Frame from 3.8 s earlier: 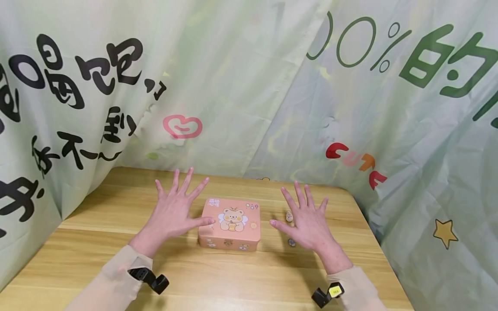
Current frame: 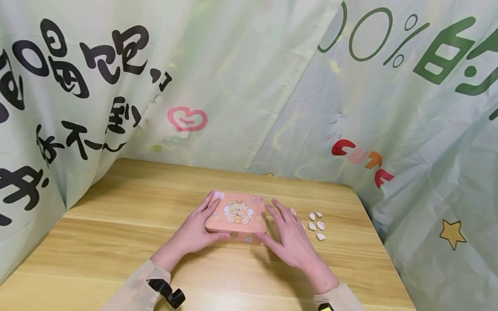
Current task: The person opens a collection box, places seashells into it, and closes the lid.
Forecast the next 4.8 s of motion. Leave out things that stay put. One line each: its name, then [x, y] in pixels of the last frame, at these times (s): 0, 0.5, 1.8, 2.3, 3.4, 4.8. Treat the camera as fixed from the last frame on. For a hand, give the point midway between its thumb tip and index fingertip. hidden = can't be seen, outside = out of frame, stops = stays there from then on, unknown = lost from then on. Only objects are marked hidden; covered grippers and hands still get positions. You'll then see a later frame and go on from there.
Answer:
right hand: [265, 219] [259, 233] [241, 244] [241, 241] [241, 237] [267, 218]

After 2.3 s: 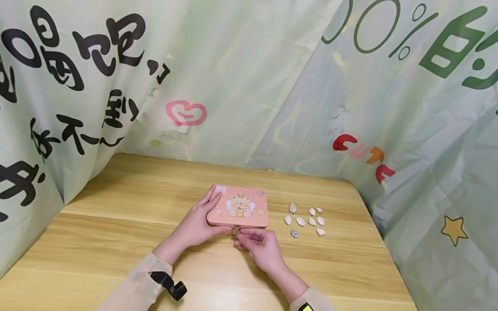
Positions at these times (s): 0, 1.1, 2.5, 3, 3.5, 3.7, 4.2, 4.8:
pink tin box with bear lid: [237, 211] [238, 210] [238, 211] [238, 211] [238, 210] [239, 209] [239, 204] [239, 200]
left hand: [229, 211] [226, 206] [225, 191] [223, 187] [222, 185] [223, 185] [224, 181] [225, 177]
right hand: [242, 237] [242, 233] [267, 214] [272, 205] [271, 199] [271, 196] [271, 185] [268, 179]

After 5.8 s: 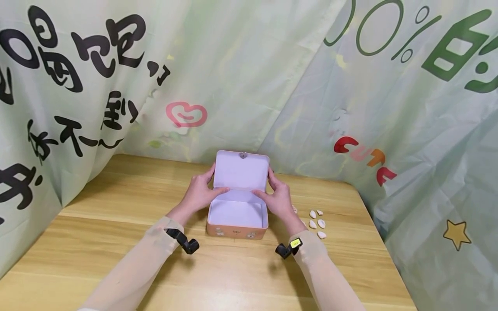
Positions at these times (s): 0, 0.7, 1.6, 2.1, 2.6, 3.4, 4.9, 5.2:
left hand: [226, 175] [225, 175] [225, 178] [226, 180] [222, 181] [224, 200] [224, 210] [224, 210]
right hand: [265, 178] [265, 180] [263, 182] [263, 183] [270, 184] [287, 197] [293, 221] [301, 223]

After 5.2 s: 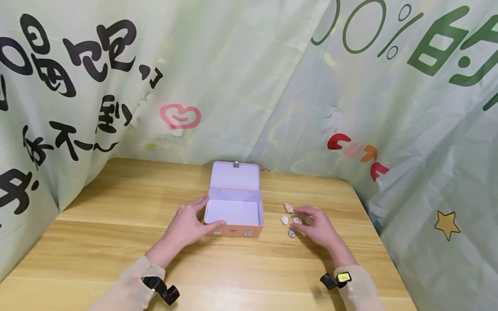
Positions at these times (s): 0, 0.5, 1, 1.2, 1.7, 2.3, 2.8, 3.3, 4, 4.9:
white oval seashell: [297, 220] [297, 220] [297, 220] [298, 219] [298, 212] [287, 205] [274, 200] [259, 196] [241, 195] [233, 197]
right hand: [296, 220] [299, 223] [299, 223] [299, 221] [300, 213] [289, 206] [275, 201] [260, 198] [242, 198] [234, 201]

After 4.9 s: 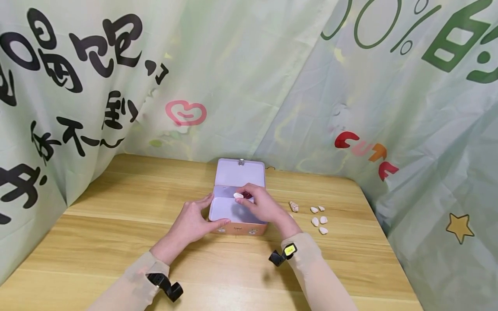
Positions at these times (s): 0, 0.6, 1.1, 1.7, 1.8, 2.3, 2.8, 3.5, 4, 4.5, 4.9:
white oval seashell: [238, 195] [234, 219] stops
speckled spiral conch shell: [294, 207] [294, 207] [294, 207] [294, 207] [294, 207] [294, 207] [295, 205] [297, 205] [295, 199] [290, 195] [285, 191]
right hand: [239, 199] [241, 199] [258, 197] [287, 194] [290, 194] [297, 202] [296, 208] [299, 208] [297, 201] [291, 197] [286, 193]

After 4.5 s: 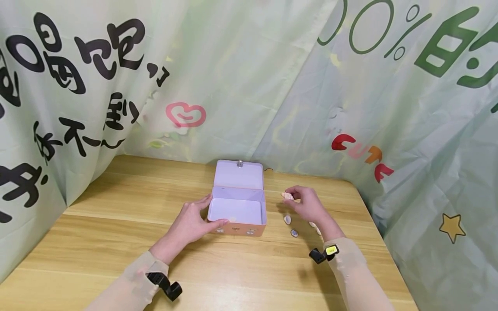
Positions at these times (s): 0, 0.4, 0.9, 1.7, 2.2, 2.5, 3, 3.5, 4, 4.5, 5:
speckled spiral conch shell: [287, 196] [283, 192] [274, 190] [260, 191] [251, 193] [247, 195] [241, 198] [237, 200] [235, 216] stops
right hand: [289, 198] [284, 194] [275, 192] [260, 193] [252, 196] [247, 199] [241, 201] [237, 203] [245, 200] [266, 199] [283, 205]

